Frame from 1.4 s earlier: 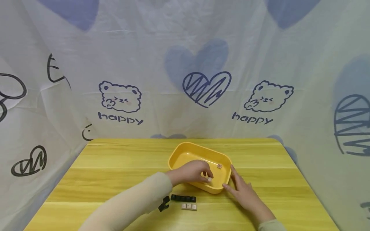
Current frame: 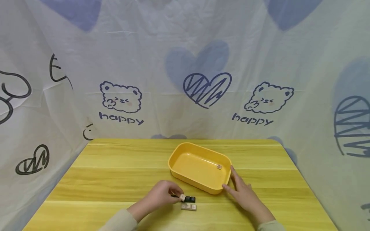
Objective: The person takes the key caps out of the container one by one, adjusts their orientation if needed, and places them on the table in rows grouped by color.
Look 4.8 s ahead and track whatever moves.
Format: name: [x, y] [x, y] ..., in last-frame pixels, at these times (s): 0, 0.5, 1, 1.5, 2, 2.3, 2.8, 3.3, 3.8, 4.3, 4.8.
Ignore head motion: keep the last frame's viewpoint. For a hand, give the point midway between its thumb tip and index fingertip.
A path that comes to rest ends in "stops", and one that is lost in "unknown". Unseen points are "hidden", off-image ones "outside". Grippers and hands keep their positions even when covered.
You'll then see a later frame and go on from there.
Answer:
white key cap: [183, 197] [178, 203] stops
left hand: [182, 194] [178, 199] [177, 202] [177, 202] [177, 202] [182, 196] [195, 181] [202, 173] [210, 174] [217, 171] [217, 172]

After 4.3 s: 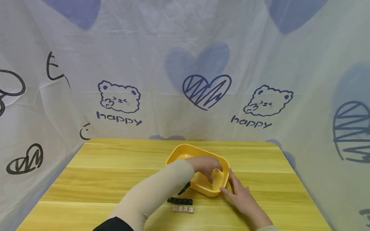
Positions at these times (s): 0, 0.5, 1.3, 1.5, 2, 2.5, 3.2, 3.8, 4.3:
white key cap: [217, 169] [218, 170] [214, 174] [213, 174] [210, 177] [201, 176] [184, 185] [172, 193] hidden
left hand: [215, 174] [215, 174] [210, 178] [210, 178] [206, 178] [199, 176] [185, 183] [173, 191] unknown

